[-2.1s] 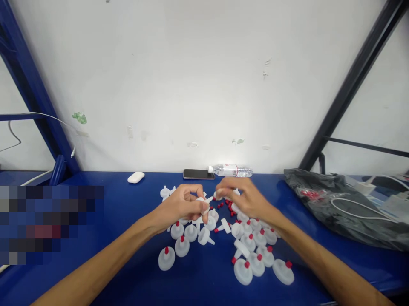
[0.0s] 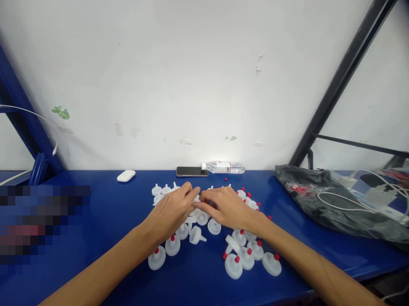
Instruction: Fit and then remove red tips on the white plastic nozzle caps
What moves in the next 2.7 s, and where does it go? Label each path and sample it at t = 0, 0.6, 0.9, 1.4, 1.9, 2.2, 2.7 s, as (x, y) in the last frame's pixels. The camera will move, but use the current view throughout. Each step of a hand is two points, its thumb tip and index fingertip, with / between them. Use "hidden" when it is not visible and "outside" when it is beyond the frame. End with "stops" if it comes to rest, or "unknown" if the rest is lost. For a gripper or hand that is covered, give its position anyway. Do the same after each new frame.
white plastic nozzle cap: (196, 201) (176, 186) (181, 199) (182, 201) (186, 203) (187, 203) (195, 202)
left hand: (192, 201)/(196, 200) (190, 189)/(181, 195) (190, 200)/(190, 194) (194, 199)/(191, 195) (200, 200)/(199, 186) (204, 204)/(200, 196) (209, 211)/(201, 221)
right hand: (197, 204)/(208, 210) (216, 184)/(214, 185) (218, 191)/(216, 186) (226, 198)/(231, 200) (214, 183)/(225, 193) (201, 197)/(208, 203) (204, 197)/(210, 209)

